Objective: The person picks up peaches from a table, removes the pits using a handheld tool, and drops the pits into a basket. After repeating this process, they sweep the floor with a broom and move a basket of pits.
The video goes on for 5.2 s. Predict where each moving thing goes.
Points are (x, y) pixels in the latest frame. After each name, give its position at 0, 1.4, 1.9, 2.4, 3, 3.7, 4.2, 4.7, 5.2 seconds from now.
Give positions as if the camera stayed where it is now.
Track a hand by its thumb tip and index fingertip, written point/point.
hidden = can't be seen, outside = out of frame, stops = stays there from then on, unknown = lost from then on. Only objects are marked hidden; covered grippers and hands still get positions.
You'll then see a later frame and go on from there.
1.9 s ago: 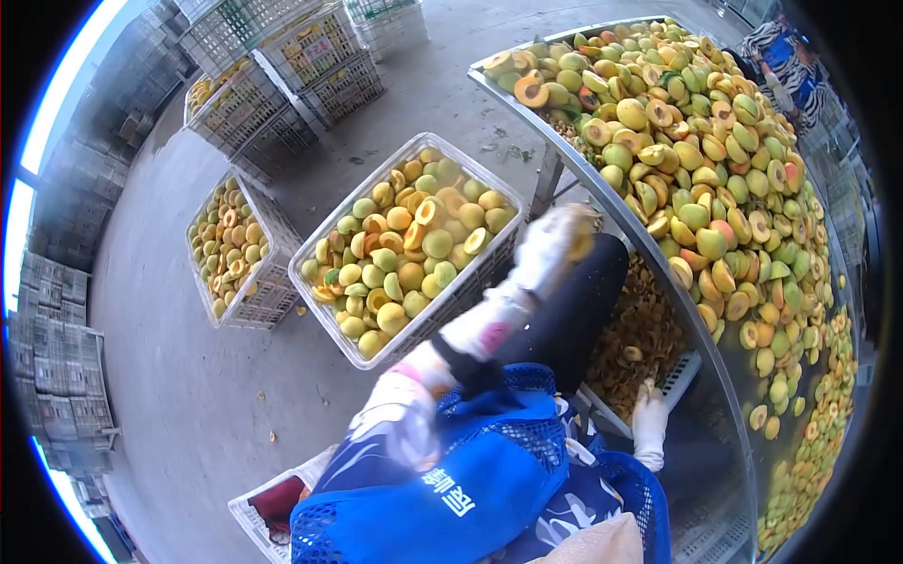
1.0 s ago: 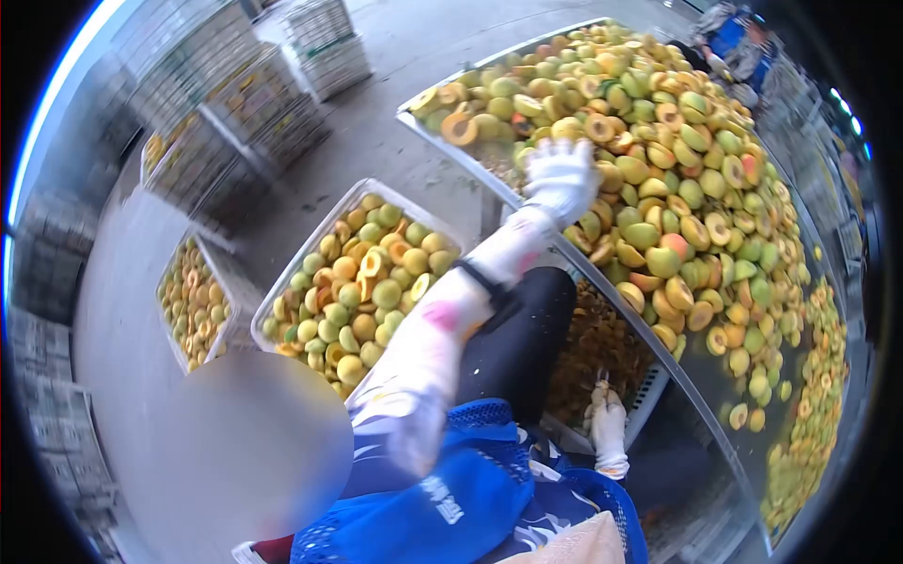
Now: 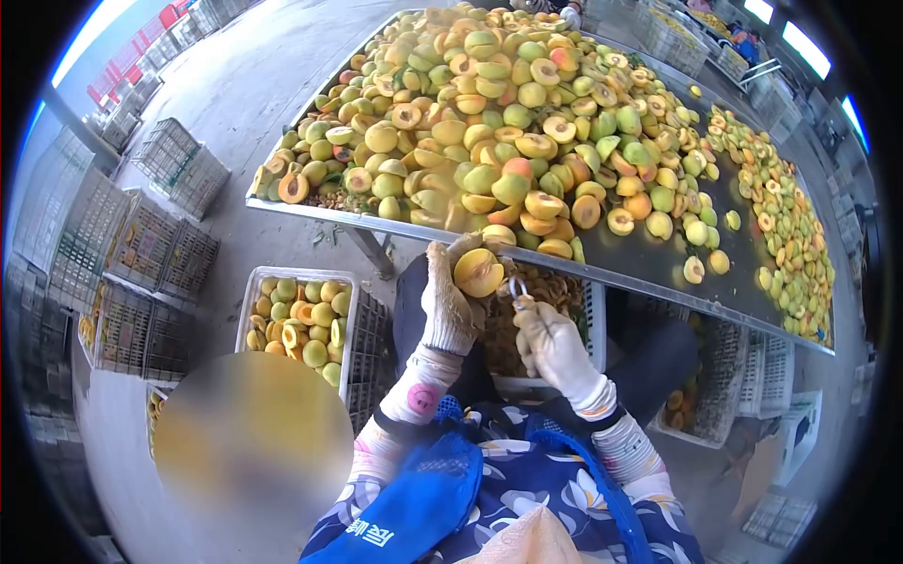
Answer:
pitting tool with wooden handle: (519, 295) (501, 335) (561, 335) (523, 352) (508, 356) (492, 348) (506, 327) (522, 344) (520, 333)
yellow peach half: (478, 272) (497, 286) (275, 343) hidden hidden hidden hidden hidden hidden
pale pitted peach half: hidden hidden (337, 332) (337, 332) (337, 332) (337, 332) (337, 332) (333, 326) (311, 329)
left hand: (436, 246)/(475, 239) (496, 285)/(508, 281) (288, 346)/(285, 336) (278, 346)/(263, 338) (260, 333)/(252, 331) (291, 330)/(270, 320) (357, 432)/(355, 422) (336, 330)/(327, 322) (325, 329)/(321, 332)
right hand: (520, 313)/(517, 329) (515, 318)/(496, 351) (550, 341)/(562, 345) (520, 355)/(528, 369) (501, 359)/(510, 368) (487, 345)/(499, 363) (499, 325)/(509, 340) (516, 340)/(522, 353) (516, 343)/(521, 358)

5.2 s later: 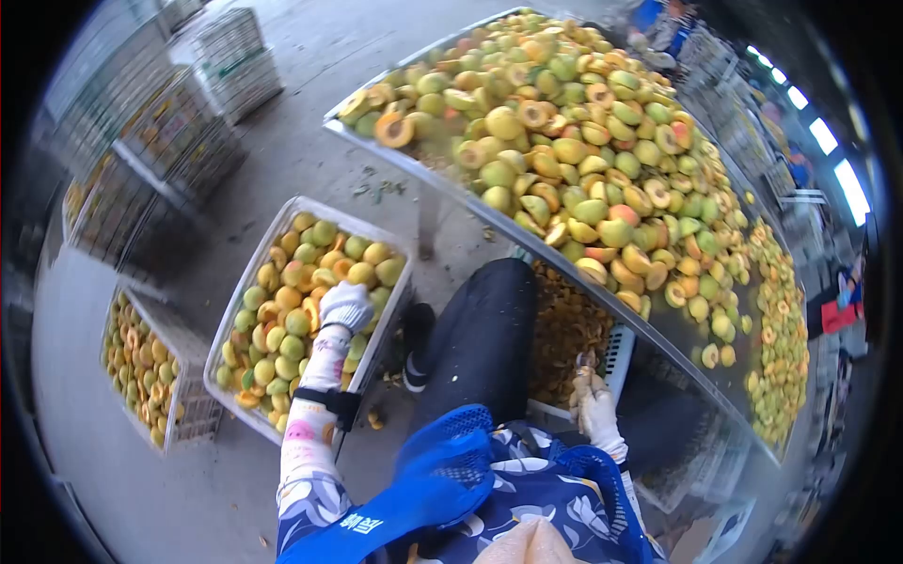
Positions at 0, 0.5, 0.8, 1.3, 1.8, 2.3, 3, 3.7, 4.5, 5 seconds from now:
pitting tool with wooden handle: (584, 367) (592, 363) (600, 349) (600, 340) (598, 336) (593, 344) (593, 382) (588, 374) (675, 310) (659, 321)
yellow peach half: hidden hidden (529, 166) (570, 289) (610, 315) (598, 327) (603, 357) (321, 432) hidden hidden
left hand: (368, 295)/(359, 296) (445, 230)/(438, 208) (526, 167)/(536, 147) (553, 236)/(581, 265) (613, 297)/(613, 295) (610, 309)/(607, 313) (623, 347)/(620, 349) (330, 438)/(313, 420) (328, 415)/(304, 403) (406, 304)/(393, 278)
right hand: (581, 375)/(575, 390) (585, 370)/(581, 381) (597, 359)/(592, 370) (600, 357)/(596, 365) (594, 347)/(593, 354) (602, 345)/(586, 370) (610, 368)/(584, 394) (589, 378)/(586, 392) (670, 323)/(679, 321) (659, 323)/(660, 324)

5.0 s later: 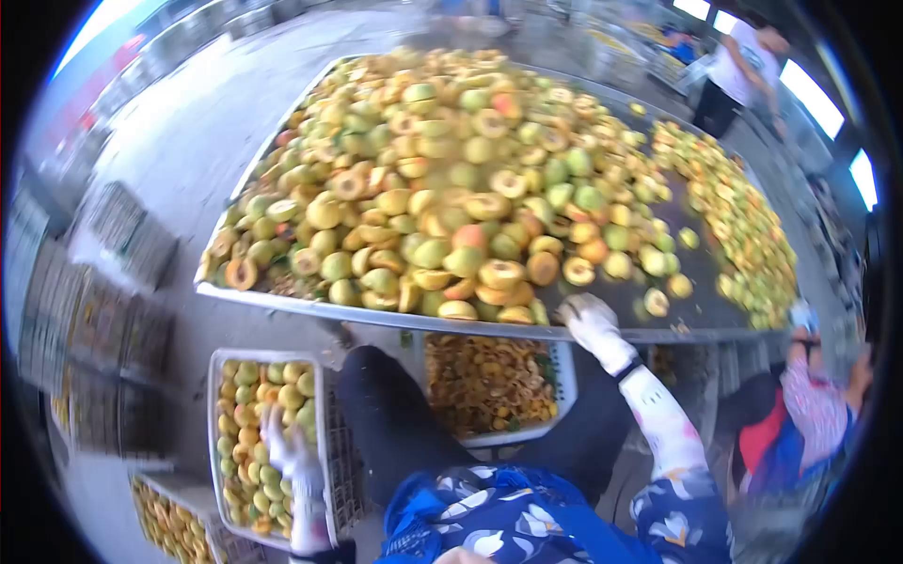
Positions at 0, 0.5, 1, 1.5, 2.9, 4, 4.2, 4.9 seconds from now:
folding stool with red frame: hidden hidden (495, 488) (495, 488) (482, 535) (625, 525) stops
handful of peach scraps: (377, 499) (377, 499) (377, 499) (377, 499) (377, 499) (395, 491) (419, 482) (404, 505)
small peach scraps: hidden hidden hidden hidden (561, 467) (561, 472) (551, 478) (428, 478)
left hand: (300, 424)/(280, 409) (379, 272)/(370, 237) (372, 271)/(366, 237) (369, 273)/(363, 239) (353, 286)/(347, 264) (407, 490)/(401, 485) (431, 487)/(423, 480) (410, 504)/(409, 501)
right hand: (565, 316)/(569, 313) (565, 299)/(568, 291) (565, 306)/(563, 294) (562, 309)/(561, 298) (498, 518)/(498, 514) (555, 479)/(565, 469) (548, 479)/(552, 476) (422, 487)/(419, 482)

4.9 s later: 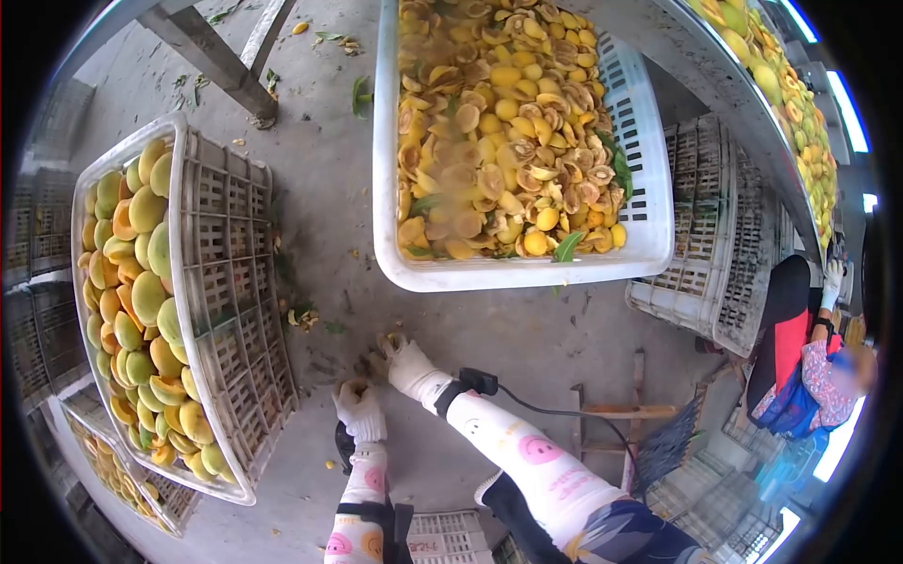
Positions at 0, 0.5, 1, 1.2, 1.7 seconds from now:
white plastic basket of peach pits: (511, 134) (511, 134) (528, 143) (524, 182) (534, 365)
handful of peach scraps: (356, 388) (469, 172) hidden hidden hidden
small peach scraps: (391, 344) (576, 182) hidden hidden hidden
left hand: (365, 389)/(362, 384) (503, 238)/(466, 182) (416, 224)/(391, 204) (426, 345)/(406, 320) (488, 450)/(476, 397)
right hand: (382, 360)/(378, 349) (598, 283)/(634, 237) (574, 246)/(564, 245) (588, 330)/(580, 323) (529, 495)/(527, 503)

